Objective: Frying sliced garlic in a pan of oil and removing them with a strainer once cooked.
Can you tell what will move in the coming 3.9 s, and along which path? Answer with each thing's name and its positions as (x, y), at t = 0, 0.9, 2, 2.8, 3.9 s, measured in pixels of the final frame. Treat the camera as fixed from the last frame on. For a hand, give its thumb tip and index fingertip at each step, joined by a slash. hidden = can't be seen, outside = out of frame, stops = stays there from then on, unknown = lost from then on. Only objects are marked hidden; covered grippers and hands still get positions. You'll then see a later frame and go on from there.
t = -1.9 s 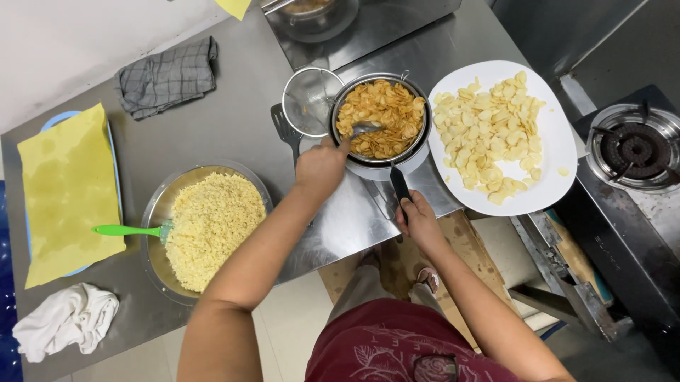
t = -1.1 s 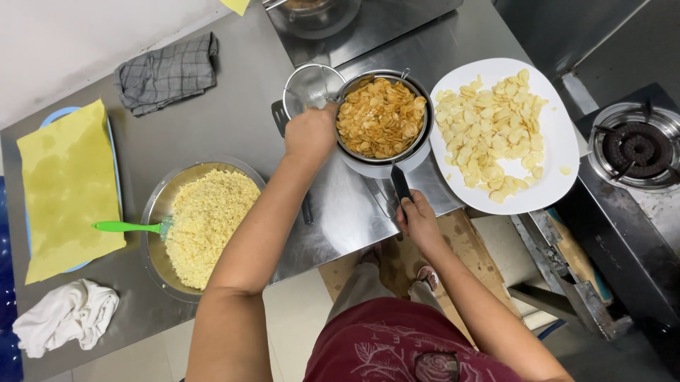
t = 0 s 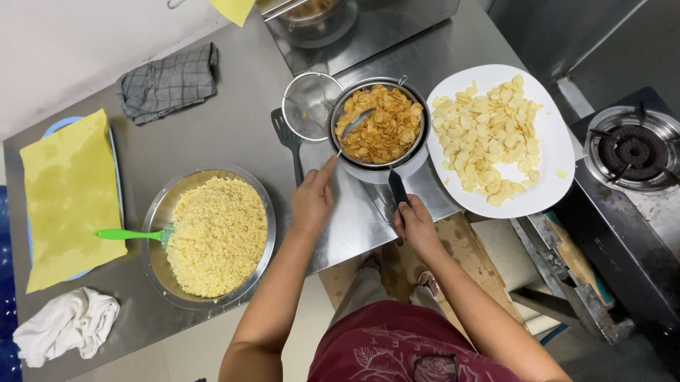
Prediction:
large metal spoon: (348, 128) (340, 118) (348, 120) (509, 165) outside
white plate: (499, 141) (499, 141) (498, 142) (521, 181) outside
pile of pale raw garlic slices: (489, 136) (489, 136) (488, 135) (517, 175) outside
left hand: (323, 182)/(335, 159) (317, 178)/(327, 155) (324, 164)/(331, 148) (459, 200)/(466, 187) outside
right hand: (402, 203)/(394, 200) (374, 120)/(380, 113) (529, 206)/(549, 218) (549, 246)/(551, 230) outside

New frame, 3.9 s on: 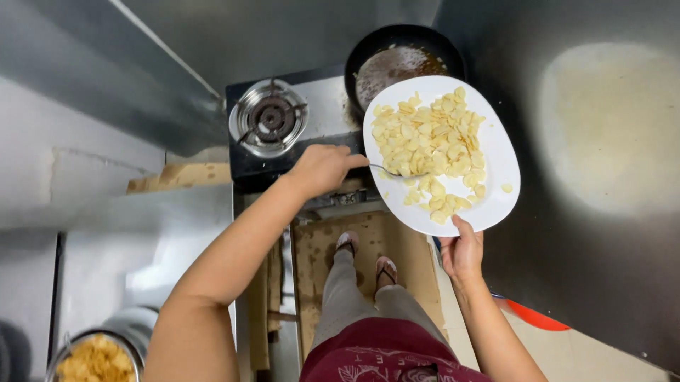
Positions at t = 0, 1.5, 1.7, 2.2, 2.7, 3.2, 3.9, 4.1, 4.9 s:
large metal spoon: (395, 174) (394, 97) (390, 89) (444, 164) (423, 126) (408, 97) (440, 122) (424, 109) (421, 140)
white plate: (442, 155) (452, 155) (453, 154) (443, 146) (442, 151) (441, 151) (441, 147) (446, 151) (451, 139)
pile of pale raw garlic slices: (430, 144) (453, 134) (456, 139) (446, 132) (439, 130) (429, 130) (427, 137) (421, 131) (420, 131)
left hand: (346, 163)/(363, 166) (368, 95)/(381, 97) (365, 92)/(372, 94) (399, 152)/(418, 154) (382, 130)/(401, 124) (373, 101)/(383, 101) (395, 131)/(416, 125) (385, 121)/(401, 115) (381, 140)/(402, 140)
right hand: (456, 213)/(468, 200) (452, 198)/(469, 197) (452, 198)/(471, 195) (445, 190)/(464, 186) (445, 193)/(464, 187) (447, 189)/(465, 188) (442, 188)/(465, 185) (447, 193)/(469, 189) (454, 181)/(477, 179)

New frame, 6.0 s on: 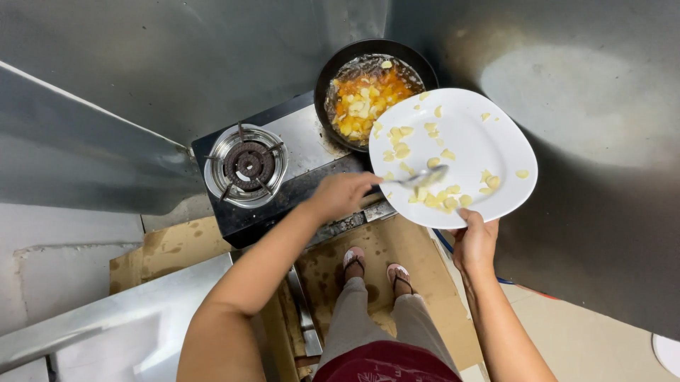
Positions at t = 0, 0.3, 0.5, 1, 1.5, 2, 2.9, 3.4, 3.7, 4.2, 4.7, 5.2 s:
large metal spoon: (414, 179) (392, 138) (377, 111) (376, 130) (414, 142) (414, 130) (454, 163) (393, 169) (422, 186) (376, 134) (396, 172) (367, 125)
white plate: (453, 158) (455, 162) (451, 163) (451, 160) (445, 163) (446, 172) (435, 155) (451, 148) (447, 146) (445, 150) (452, 154) (457, 160)
left hand: (369, 189)/(381, 184) (353, 145)/(364, 141) (351, 126)/(361, 121) (346, 147)/(360, 140) (373, 152)/(390, 148) (374, 149)/(390, 139) (411, 181)/(419, 176) (352, 176)/(364, 173) (375, 196)/(386, 192) (338, 131)/(348, 132) (350, 174)/(366, 172) (336, 128)/(347, 127)
right hand: (460, 201)/(484, 191) (462, 207)/(488, 195) (459, 206)/(486, 193) (457, 204)/(485, 190) (459, 208)/(483, 190) (462, 218)/(485, 198) (445, 204)/(466, 187) (457, 199)/(479, 185) (452, 197)/(471, 184) (450, 200)/(470, 187) (452, 205)/(478, 188) (459, 209)/(485, 195)

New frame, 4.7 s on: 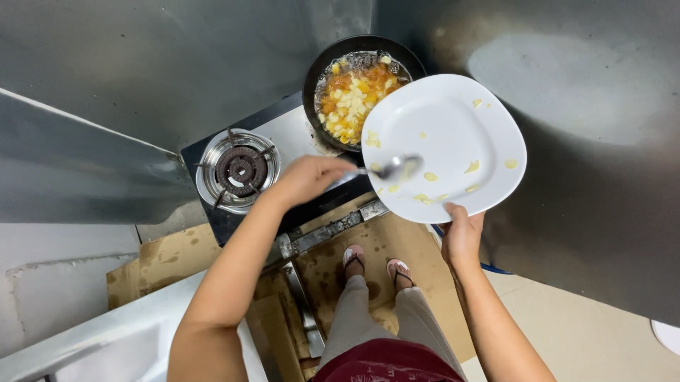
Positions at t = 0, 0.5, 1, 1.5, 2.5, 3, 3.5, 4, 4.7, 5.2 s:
large metal spoon: (387, 170) (357, 123) (380, 168) (341, 115) (426, 185) (413, 153) (438, 151) (412, 140) (437, 164) (397, 162)
white plate: (443, 149) (448, 154) (442, 144) (447, 151) (438, 142) (434, 148) (428, 156) (430, 163) (425, 166) (441, 160)
left hand: (341, 175)/(356, 172) (325, 128)/(336, 126) (334, 174)/(347, 168) (310, 128)/(320, 123) (378, 196)/(390, 192) (368, 162)/(387, 157) (389, 169)/(405, 162) (373, 166)/(385, 156) (396, 188)/(408, 181) (353, 168)/(366, 165)
right hand: (445, 200)/(470, 182) (452, 203)/(478, 187) (444, 192)/(473, 177) (453, 202)/(481, 187) (474, 187)/(469, 180) (477, 193)/(473, 184) (469, 199)/(466, 190) (470, 204)/(470, 197) (467, 208)/(467, 198) (480, 201)/(482, 192)

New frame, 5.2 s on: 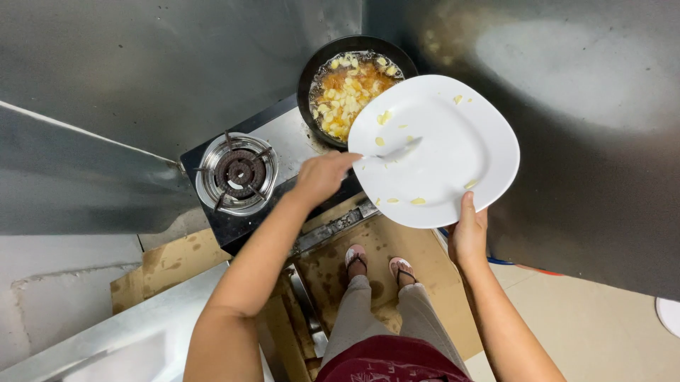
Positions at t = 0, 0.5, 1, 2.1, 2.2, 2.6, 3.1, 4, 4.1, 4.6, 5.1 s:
large metal spoon: (391, 155) (384, 133) (371, 144) (342, 114) (362, 122) (346, 152) (340, 114) (319, 131) (284, 162) (205, 364) (202, 364)
white plate: (433, 151) (431, 150) (434, 147) (436, 121) (438, 121) (436, 123) (435, 142) (370, 203) (342, 222) (237, 317) (199, 366)
left hand: (348, 163)/(362, 160) (347, 138)/(360, 132) (334, 152)/(345, 148) (315, 133)/(322, 126) (327, 144)/(340, 137) (323, 157)/(333, 153) (317, 133)/(322, 128) (307, 184)/(305, 171) (284, 225)/(280, 210) outside outside
right hand: (474, 188)/(476, 180) (469, 186)/(475, 180) (470, 184)/(475, 175) (458, 163)/(469, 159) (458, 160)/(471, 156) (462, 163)/(470, 158) (464, 180)/(470, 176) (431, 218)/(426, 216) (402, 226)/(398, 230) (288, 303)/(281, 289) (263, 303)/(267, 314)

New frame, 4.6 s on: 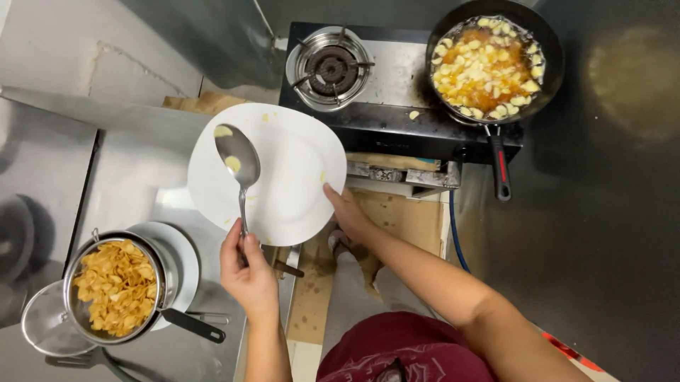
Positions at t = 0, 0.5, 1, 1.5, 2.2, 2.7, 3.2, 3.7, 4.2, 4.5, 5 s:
large metal spoon: (240, 176) (232, 179) (304, 183) (305, 178) (333, 103) (453, 46) (474, 49) (504, 14) outside (551, 19) (505, 39)
white plate: (268, 174) (214, 191) stops
single garlic slice: (413, 115) (413, 115) (412, 116) (410, 118) (387, 130) (438, 146) (469, 127) hidden hidden hidden hidden
left hand: (248, 239)/(237, 225) (229, 235)/(221, 221) (293, 225)/(288, 211) (294, 223)/(289, 209) (326, 165)/(324, 157) (441, 130)/(425, 109) (469, 114)/(454, 103) (493, 72)/(476, 61) (508, 35)/(506, 31) (509, 50)/(509, 45) (466, 77)/(467, 77)
right hand: (323, 185)/(318, 176) (296, 177)/(290, 191) (413, 117)/(419, 113) (408, 116)/(414, 118) (385, 135)/(387, 137) (443, 145)/(441, 154) (474, 128)/(472, 128) (517, 79)/(520, 68) (570, 7)/outside outside (576, 9)/(570, 4)

